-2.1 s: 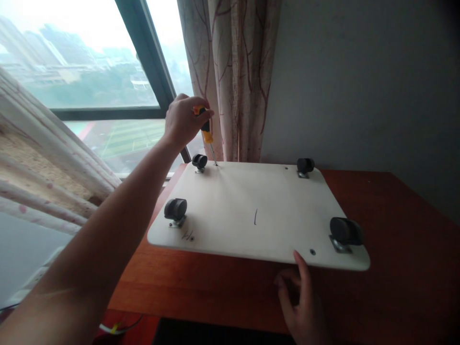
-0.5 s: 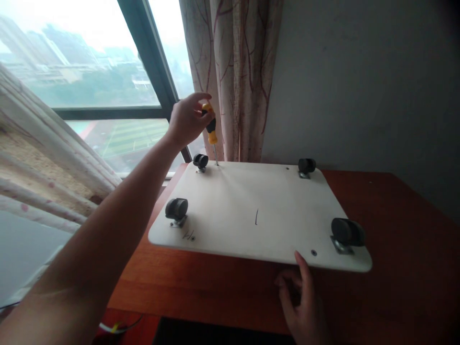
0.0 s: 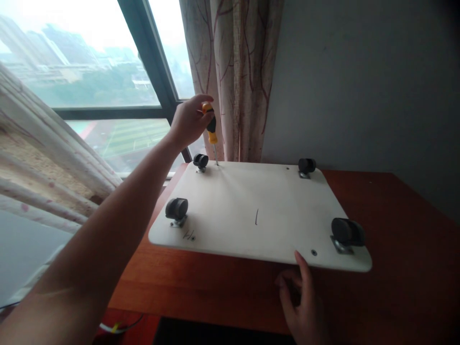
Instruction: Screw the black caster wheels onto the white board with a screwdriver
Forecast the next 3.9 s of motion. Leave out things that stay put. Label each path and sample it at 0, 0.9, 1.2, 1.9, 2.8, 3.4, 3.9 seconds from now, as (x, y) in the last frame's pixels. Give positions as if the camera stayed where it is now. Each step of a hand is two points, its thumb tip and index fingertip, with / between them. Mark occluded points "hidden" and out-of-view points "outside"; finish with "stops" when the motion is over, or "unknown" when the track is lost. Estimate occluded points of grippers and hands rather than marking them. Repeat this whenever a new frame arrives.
yellow and black screwdriver: (212, 132) (209, 131) (210, 133) (212, 133) (212, 133) (264, 192) (350, 293)
left hand: (212, 115)/(215, 106) (209, 117)/(209, 104) (214, 120)/(210, 108) (213, 119)/(215, 107) (215, 117)/(215, 108) (265, 205)/(286, 181) outside
right hand: (281, 281)/(292, 253) (283, 280)/(292, 254) (282, 281)/(292, 253) (282, 281)/(292, 254) (282, 280)/(291, 253) (292, 293)/(285, 266) (367, 316)/(324, 291)

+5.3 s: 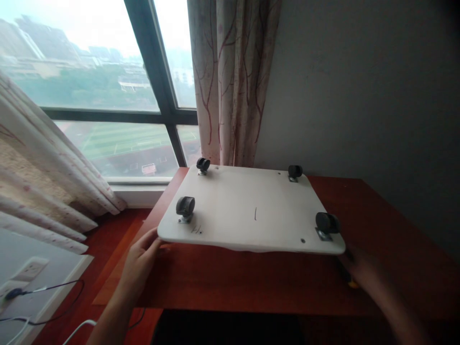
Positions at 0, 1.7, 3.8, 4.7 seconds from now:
yellow and black screwdriver: (351, 279) (351, 279) (352, 231) (263, 201)
right hand: (337, 249)/(335, 254) (337, 209)/(328, 206) (346, 231)/(349, 223) (268, 205)/(262, 195)

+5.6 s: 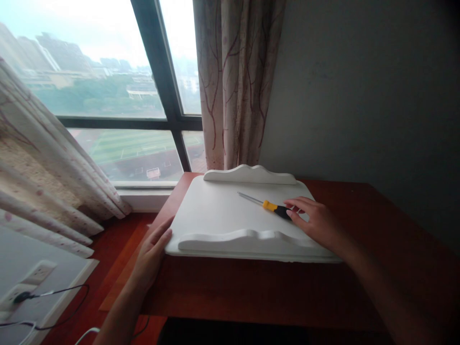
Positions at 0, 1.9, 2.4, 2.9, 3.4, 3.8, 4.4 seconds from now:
yellow and black screwdriver: (272, 207) (358, 198) stops
white board with black caster wheels: (252, 213) (313, 197) (329, 198) (334, 200) stops
left hand: (172, 229)/(173, 217) (257, 208)/(256, 198) (275, 211)/(271, 199) (271, 222)/(271, 214) (262, 263)/(257, 278) (263, 265)/(259, 279) (261, 263)/(266, 267)
right hand: (289, 211)/(283, 205) (375, 232)/(385, 214) (392, 231)/(407, 214) (405, 237)/(408, 234) (269, 269)/(275, 288) (267, 267)/(272, 285) (265, 267)/(267, 285)

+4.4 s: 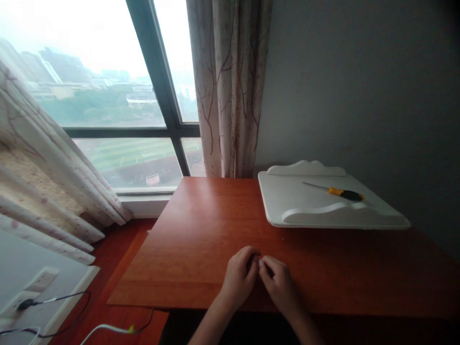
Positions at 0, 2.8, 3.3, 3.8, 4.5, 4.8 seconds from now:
left hand: (256, 258)/(261, 261) (232, 318)/(232, 305) unknown

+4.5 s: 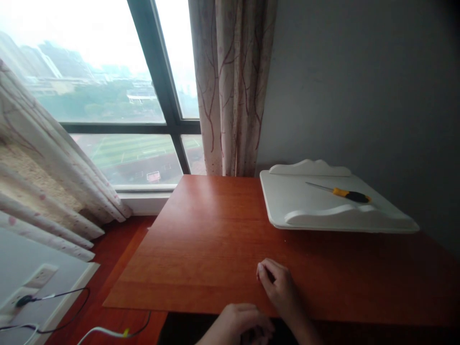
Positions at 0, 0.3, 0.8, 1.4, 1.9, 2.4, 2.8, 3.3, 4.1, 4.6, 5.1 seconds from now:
left hand: (265, 342)/(275, 340) (250, 293)/(261, 290) (246, 291)/(258, 287) stops

